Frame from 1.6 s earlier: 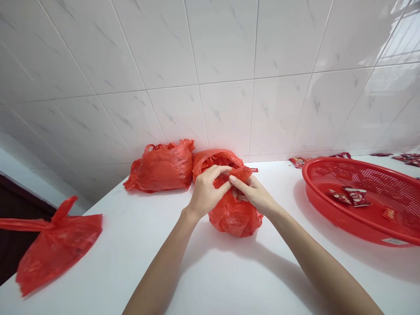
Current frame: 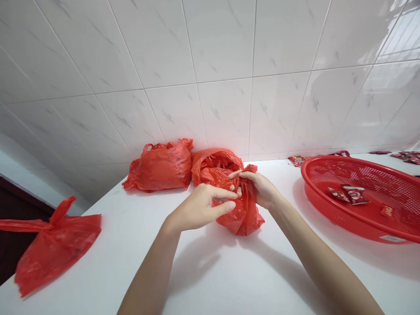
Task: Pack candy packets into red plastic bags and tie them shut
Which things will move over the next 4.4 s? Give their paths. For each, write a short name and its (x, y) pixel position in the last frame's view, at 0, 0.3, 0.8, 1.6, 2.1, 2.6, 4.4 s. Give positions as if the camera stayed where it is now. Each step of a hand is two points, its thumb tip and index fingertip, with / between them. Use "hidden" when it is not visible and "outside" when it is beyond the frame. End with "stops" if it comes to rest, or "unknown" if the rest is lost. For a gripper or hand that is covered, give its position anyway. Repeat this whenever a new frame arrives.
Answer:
small knotted red plastic bag: (241, 210) (238, 207) (242, 205) (235, 203) (231, 203) (224, 205) (101, 196)
left hand: (233, 201)/(241, 196) (232, 186)/(232, 174) (239, 191)/(236, 169) (231, 170)/(236, 173) (219, 172)/(219, 174) (209, 173)/(205, 177) (99, 181)/(88, 175)
right hand: (238, 174)/(231, 177) (234, 174)/(227, 178) (236, 174)/(230, 180) (234, 177)/(231, 167) (233, 182)/(228, 185) (239, 200)/(241, 208) (264, 221)/(250, 203)

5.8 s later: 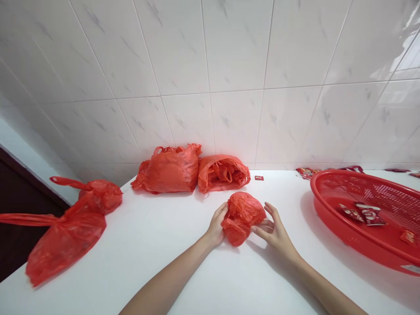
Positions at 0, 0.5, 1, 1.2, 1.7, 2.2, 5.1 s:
thin red plastic bag with loop handles: (241, 216) (251, 208) (253, 207) (251, 209) (252, 207) (246, 203) (246, 207)
left hand: (233, 203)/(236, 205) (223, 199)/(224, 198) (255, 241)/(259, 236) (258, 245)/(261, 246) (242, 220)/(244, 211) (236, 221)/(241, 215) unknown
right hand: (253, 224)/(259, 208) (272, 209)/(276, 219) (267, 216)/(268, 201) (258, 226)/(252, 219) (269, 226)/(260, 219) (273, 217)/(269, 211) (264, 226)/(262, 225)

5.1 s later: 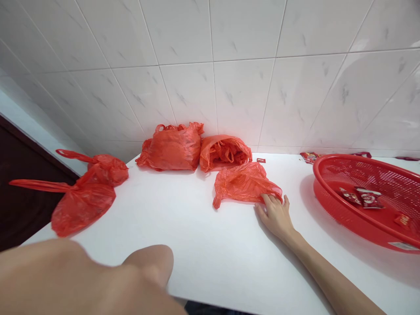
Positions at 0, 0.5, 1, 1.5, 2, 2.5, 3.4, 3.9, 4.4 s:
thin red plastic bag with loop handles: (244, 185) (243, 184) (245, 186) (246, 192) (243, 195) (240, 199) (246, 229) (248, 215) (251, 205)
right hand: (260, 203)/(259, 202) (259, 205)/(256, 202) (269, 199)/(267, 192) (265, 193)/(262, 200) (254, 193)/(250, 187) (267, 209)/(263, 210) (267, 226)/(264, 235) (262, 222)/(261, 231) (273, 219)/(267, 226)

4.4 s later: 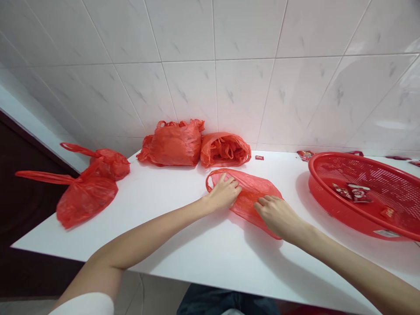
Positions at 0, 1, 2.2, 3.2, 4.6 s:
thin red plastic bag with loop handles: (249, 199) (253, 188) (250, 206) (252, 205) (265, 208)
left hand: (234, 191)/(236, 193) (239, 187)/(236, 192) (225, 212)/(221, 208) (239, 208)/(235, 209) (214, 185)/(214, 185)
right hand: (270, 210)/(264, 217) (267, 203)/(267, 210) (275, 219)/(275, 214) (273, 218)/(271, 210) (377, 177)/(375, 176)

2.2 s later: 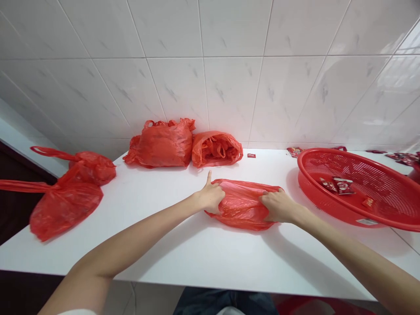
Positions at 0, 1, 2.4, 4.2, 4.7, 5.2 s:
thin red plastic bag with loop handles: (243, 205) (245, 203) (258, 204) stops
left hand: (219, 211)/(214, 208) (232, 207)/(228, 208) (206, 186)/(206, 185) (209, 187)/(208, 187) (209, 189)/(208, 188) (209, 191)/(210, 191)
right hand: (267, 215)/(267, 211) (265, 215)/(263, 207) (358, 170)/(356, 170) unknown

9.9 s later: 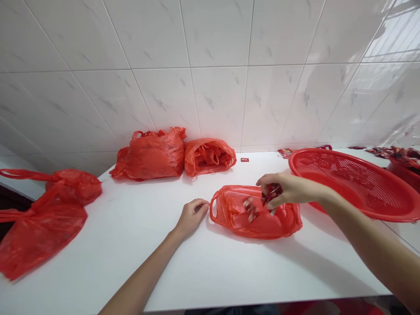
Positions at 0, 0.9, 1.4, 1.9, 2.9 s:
thin red plastic bag with loop handles: (256, 213) (256, 213) (256, 213) (256, 213) (236, 188)
handful of red candy packets: (264, 198) (238, 217) (238, 217) (238, 217) hidden
left hand: (208, 205)/(211, 209) (196, 197)/(199, 196) unknown
right hand: (272, 203)/(280, 192) (254, 208)/(238, 205) (259, 205)/(253, 209) (271, 203)/(266, 201) (283, 156)/(280, 155)

